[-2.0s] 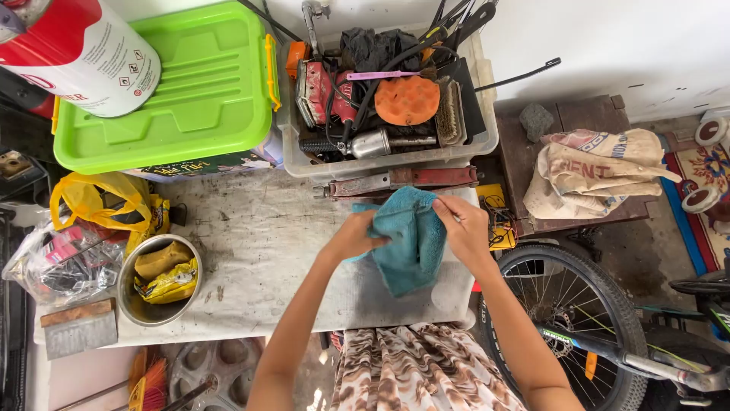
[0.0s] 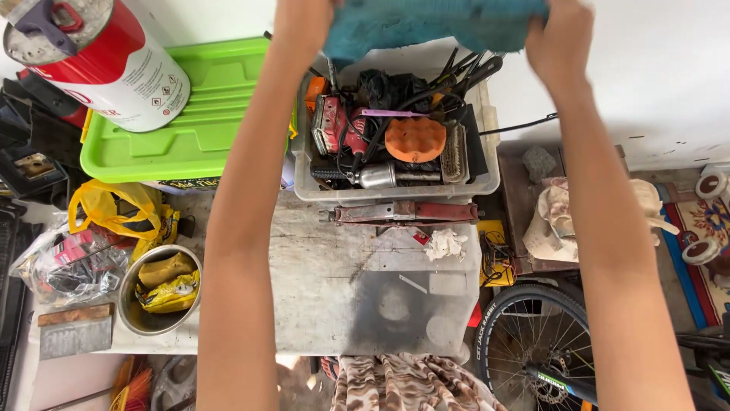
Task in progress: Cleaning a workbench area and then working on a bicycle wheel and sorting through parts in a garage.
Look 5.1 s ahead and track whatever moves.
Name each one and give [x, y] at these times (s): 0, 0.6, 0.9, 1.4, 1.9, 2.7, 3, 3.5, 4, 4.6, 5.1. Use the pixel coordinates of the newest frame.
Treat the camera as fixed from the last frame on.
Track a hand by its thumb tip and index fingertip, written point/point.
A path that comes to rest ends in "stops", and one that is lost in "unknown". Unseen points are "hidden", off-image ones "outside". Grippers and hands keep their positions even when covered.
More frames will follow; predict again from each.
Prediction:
teal towel: hidden [415, 109] [408, 111] [400, 119] [395, 112] [399, 121] stops
small red and white packet: [419, 236] [419, 236] [419, 236] [419, 236] [419, 236] [419, 236] [400, 226] [404, 231] [396, 233] [359, 215] [297, 158]

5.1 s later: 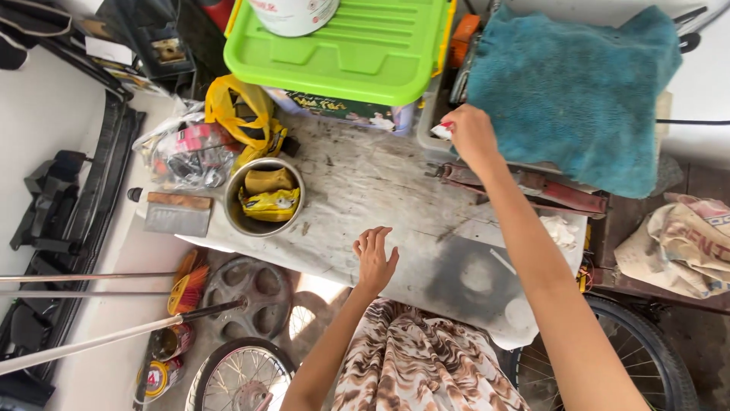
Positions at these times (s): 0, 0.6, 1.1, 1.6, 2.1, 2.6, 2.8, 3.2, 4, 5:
crumpled white tissue: [559, 232] [559, 232] [560, 240] [473, 282] [415, 294] [411, 294] [477, 315] [391, 271] [428, 239] [455, 223]
left hand: [396, 249]/[391, 229] [390, 256]/[388, 238] [456, 272]/[462, 265] [443, 270]/[446, 262] [374, 271]/[376, 263] [305, 285]/[306, 276] [300, 287]/[300, 278] [299, 285]/[299, 275] [286, 288]/[284, 280] [248, 260]/[242, 251]
right hand: [451, 122]/[443, 119] [445, 146]/[444, 137] [538, 258]/[539, 245] [480, 295]/[484, 278] [420, 304]/[421, 285] [389, 300]/[394, 290] [456, 315]/[465, 312] [398, 278]/[404, 273] [402, 244]/[413, 232] [439, 224]/[454, 217]

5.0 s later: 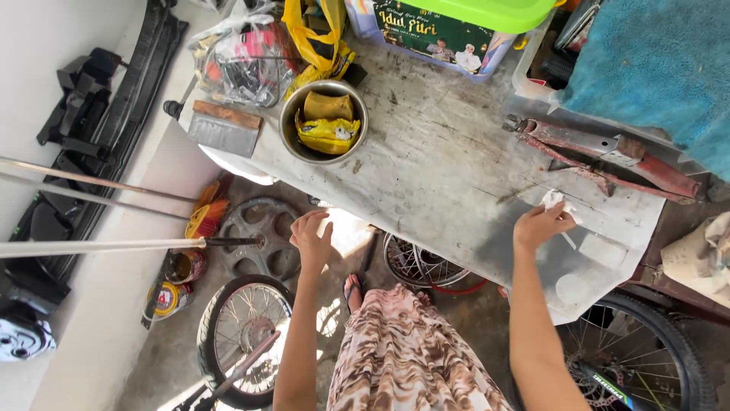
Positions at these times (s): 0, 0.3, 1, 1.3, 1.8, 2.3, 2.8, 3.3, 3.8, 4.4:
crumpled white tissue: [557, 204] [519, 156] [445, 91] [437, 95] [361, 139] [354, 164] [342, 182] [354, 203] [294, 192] [478, 174]
metal bowl with yellow packets: [324, 122] [324, 122] [333, 113] [320, 110] [295, 106] [293, 117] [289, 126] [280, 124] [256, 125] [344, 119]
left hand: [331, 226]/[326, 216] [318, 178]/[311, 173] [312, 153]/[313, 147] [299, 151]/[299, 143] [279, 151]/[279, 142] [275, 156]/[276, 148] [270, 163]/[272, 153] [264, 162]/[266, 151] [246, 169]/[244, 159] [325, 159]/[326, 150]
right hand: [540, 204]/[561, 197] [512, 146]/[518, 149] [442, 89]/[447, 80] [420, 95]/[425, 83] [359, 144]/[363, 136] [358, 171]/[360, 160] [358, 188]/[359, 182] [351, 207]/[353, 199] [301, 189]/[302, 181] [419, 160]/[429, 150]

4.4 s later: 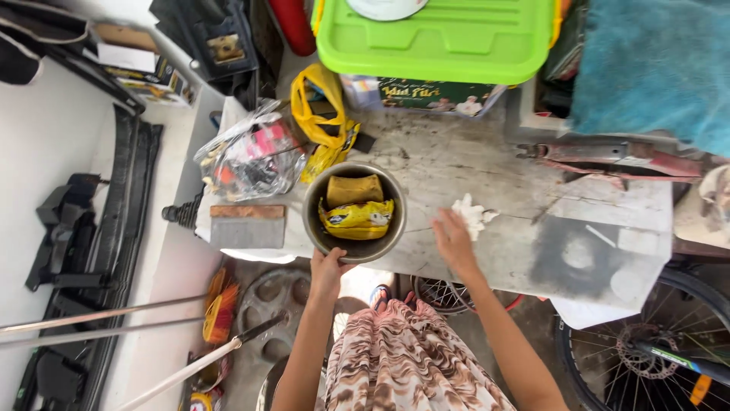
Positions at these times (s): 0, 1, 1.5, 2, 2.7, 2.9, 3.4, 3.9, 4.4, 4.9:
metal bowl with yellow packets: [355, 211] outside outside stops
yellow bicycle tube packet: [331, 154] [331, 154] [335, 153] [351, 150] outside outside outside outside stops
yellow plastic bag: [319, 105] [319, 105] [309, 110] [321, 94] [301, 100] [295, 119] [321, 140] [377, 179] [390, 173] [390, 182]
left hand: [342, 250]/[338, 239] [371, 184]/[365, 175] [311, 146]/[273, 112] [329, 126]/[324, 116] [295, 80]/[300, 94] [268, 66]/[281, 78] [311, 94]/[320, 112] [379, 159]/[381, 170] [315, 119]/[312, 123] [374, 140]/[384, 148]
right hand: [434, 223]/[439, 209] outside [320, 174]/[313, 170] [329, 165]/[321, 152] outside outside outside [379, 183]/[382, 159] [427, 157]/[424, 158] [372, 149]/[373, 144]

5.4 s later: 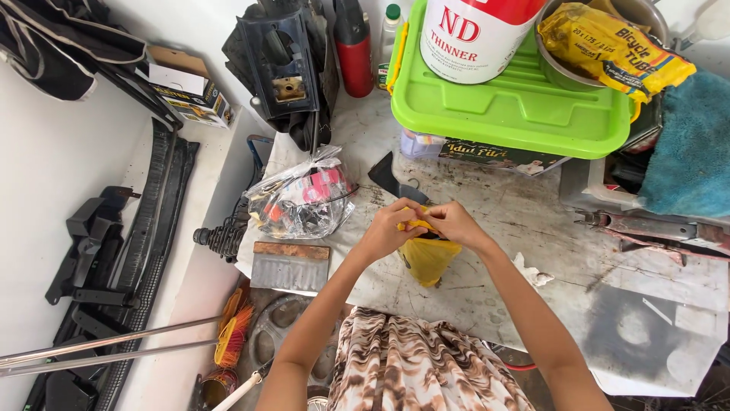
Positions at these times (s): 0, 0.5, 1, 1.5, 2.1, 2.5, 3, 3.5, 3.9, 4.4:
yellow plastic bag: [428, 251] [423, 244] [409, 251] [425, 267] [417, 260] [405, 266] [406, 262] [404, 263] [398, 261] [404, 272]
black rubber strip: [394, 182] [394, 182] [394, 182] [395, 205] [378, 196] [295, 102] [319, 44] hidden hidden hidden
clear plastic bag of parts: [300, 198] [300, 198] [300, 198] [300, 198] [300, 198] [300, 198] [300, 198] [300, 198] [300, 221] [297, 228]
left hand: [424, 229]/[410, 225] [410, 212]/[409, 220] [385, 235]/[392, 244] [391, 205]/[374, 180] [363, 188]/[358, 181] [280, 103]/[272, 98] [324, 38]/[318, 28] [323, 108]/[307, 100] [311, 199]/[309, 188] [312, 207]/[313, 204]
right hand: [423, 215]/[420, 222] [445, 209]/[446, 207] [417, 243]/[431, 217] [431, 280]/[437, 269] [414, 253]/[417, 245] [398, 240]/[399, 232] [396, 241]/[398, 230] [393, 238]/[397, 230] [393, 241]/[399, 234] [410, 255]/[419, 252]

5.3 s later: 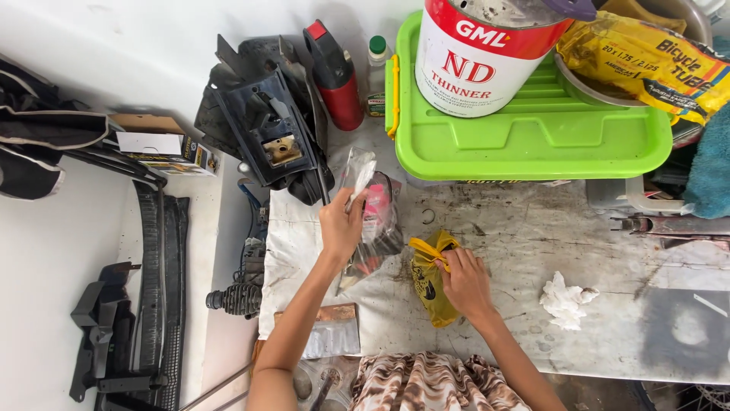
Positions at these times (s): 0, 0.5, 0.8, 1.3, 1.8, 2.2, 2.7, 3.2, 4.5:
yellow plastic bag: [437, 277] [439, 280] [440, 281] [443, 282] [409, 200] [346, 110] [343, 119] [343, 116] [330, 111]
clear plastic bag of parts: [368, 217] [379, 165] [383, 142] [381, 150] [349, 172] stops
left hand: [362, 193]/[358, 193] [367, 131]/[361, 135] [382, 116]/[373, 118] [395, 162]/[385, 144] [329, 191]/[323, 180] [339, 191]/[329, 175] [350, 189]/[313, 168] [366, 170]/[350, 148] [275, 317]/[273, 323]
right hand: [438, 263]/[445, 258] [439, 265]/[447, 261] [441, 264]/[449, 261] [437, 261]/[450, 263] [415, 144]/[433, 154] [348, 52]/[363, 61] [330, 64]/[348, 66] [331, 80]/[345, 64] [315, 239]/[315, 235]

